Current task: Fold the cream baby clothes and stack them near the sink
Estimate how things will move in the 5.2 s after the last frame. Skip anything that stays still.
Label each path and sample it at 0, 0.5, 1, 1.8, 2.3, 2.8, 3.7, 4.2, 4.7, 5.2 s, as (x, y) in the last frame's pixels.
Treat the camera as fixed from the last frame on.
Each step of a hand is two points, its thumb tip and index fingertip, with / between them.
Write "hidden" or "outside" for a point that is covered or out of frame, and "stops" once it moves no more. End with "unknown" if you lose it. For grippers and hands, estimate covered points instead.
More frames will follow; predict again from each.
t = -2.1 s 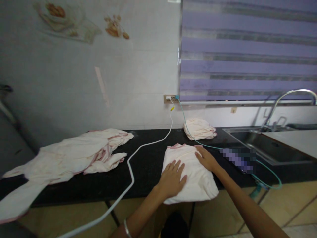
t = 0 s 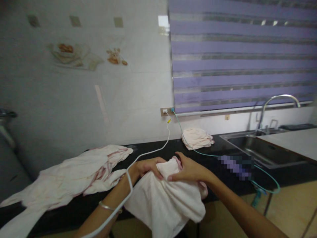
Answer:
cream baby garment with pink trim: (166, 198) (158, 199) (170, 201) (170, 201) (158, 188) (169, 153) (193, 137) stops
right hand: (170, 180)/(173, 155) (171, 181)/(170, 181) (176, 172)/(174, 170) (182, 171)/(177, 161) (172, 164)/(172, 165) (179, 140)/(179, 140) (201, 124)/(208, 123) (200, 127)/(204, 127) (189, 133)/(191, 131) (195, 130)/(196, 129)

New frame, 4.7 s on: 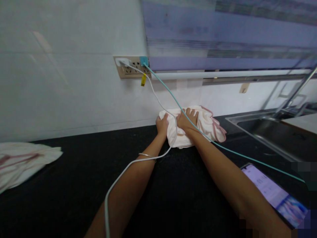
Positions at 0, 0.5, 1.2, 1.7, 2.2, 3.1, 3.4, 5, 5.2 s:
cream baby garment with pink trim: (191, 127) (189, 126) (194, 133) (195, 133) (197, 133) (192, 135) stops
left hand: (168, 114)/(166, 114) (169, 117)/(168, 118) (170, 120)/(171, 122) (164, 123)/(162, 118) (131, 152)/(129, 150) (129, 186)/(129, 192) (128, 190)/(125, 196) (61, 163)/(52, 158) (61, 170)/(35, 169)
right hand: (180, 116)/(183, 112) (190, 110)/(193, 108) (190, 116)/(193, 116) (192, 115)/(195, 111) (182, 137)/(181, 121) (135, 183)/(130, 184) (133, 186)/(130, 186) (128, 186)/(127, 181) (128, 186)/(127, 181)

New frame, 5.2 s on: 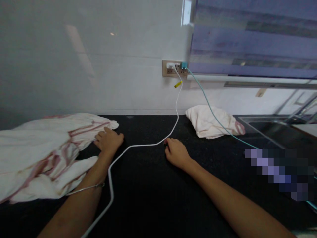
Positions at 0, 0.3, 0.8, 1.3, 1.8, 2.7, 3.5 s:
cream baby garment with pink trim: hidden hidden hidden (99, 128) (111, 130) (132, 134) (139, 128)
pile of cream baby clothes: (45, 155) (45, 155) (45, 155) (45, 155) (45, 163) (57, 165) (63, 162)
left hand: (121, 134)/(106, 131) (123, 135)/(119, 134) unknown
right hand: (168, 148)/(165, 146) (168, 148)/(166, 145) (168, 148)/(165, 146) (168, 148)/(165, 145) (168, 148)/(165, 145) (161, 151)/(155, 148) (190, 124)/(188, 129)

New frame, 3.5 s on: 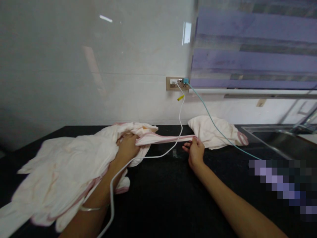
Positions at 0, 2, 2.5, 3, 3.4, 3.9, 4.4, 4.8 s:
cream baby garment with pink trim: (144, 139) (156, 152) (156, 142) (161, 134) (164, 137) (168, 157) (177, 155) (176, 166)
pile of cream baby clothes: (74, 172) hidden (81, 168) (68, 170) (68, 167) (82, 167) stops
right hand: (192, 135)/(191, 140) (165, 166)/(162, 145) (173, 147)/(170, 149) (189, 134)/(191, 131) (172, 157)/(172, 139) (173, 150)/(169, 155) unknown

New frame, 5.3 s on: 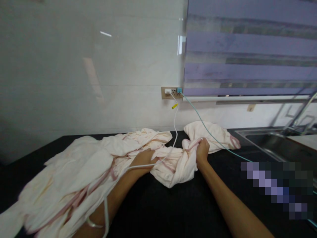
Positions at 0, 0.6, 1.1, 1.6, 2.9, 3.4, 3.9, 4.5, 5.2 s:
cream baby garment with pink trim: (174, 164) (162, 170) (175, 155) (172, 162) (155, 188) (156, 184) (167, 184) (175, 202) (180, 233)
pile of cream baby clothes: (79, 178) (79, 178) (78, 177) (58, 169) hidden (52, 169) stops
left hand: (159, 158)/(158, 156) (149, 140)/(152, 146) (146, 156)/(149, 150) (126, 148)/(126, 144) unknown
right hand: (201, 141)/(199, 142) (159, 176)/(158, 165) (183, 152)/(185, 152) (171, 161)/(171, 159) (163, 169)/(160, 161) (164, 166)/(167, 156) (170, 162)/(170, 161) (182, 166)/(182, 175) (195, 191)/(196, 201)

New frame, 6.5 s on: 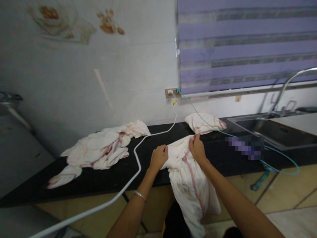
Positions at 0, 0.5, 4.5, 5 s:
cream baby garment with pink trim: (191, 178) (186, 174) (178, 172) (178, 172)
left hand: (167, 148)/(167, 152) (150, 138)/(151, 140) (56, 148)/(86, 139) (135, 132)/(140, 134)
right hand: (192, 138)/(191, 138) (185, 143)/(185, 144) (203, 143)/(205, 140) (203, 144)/(205, 139)

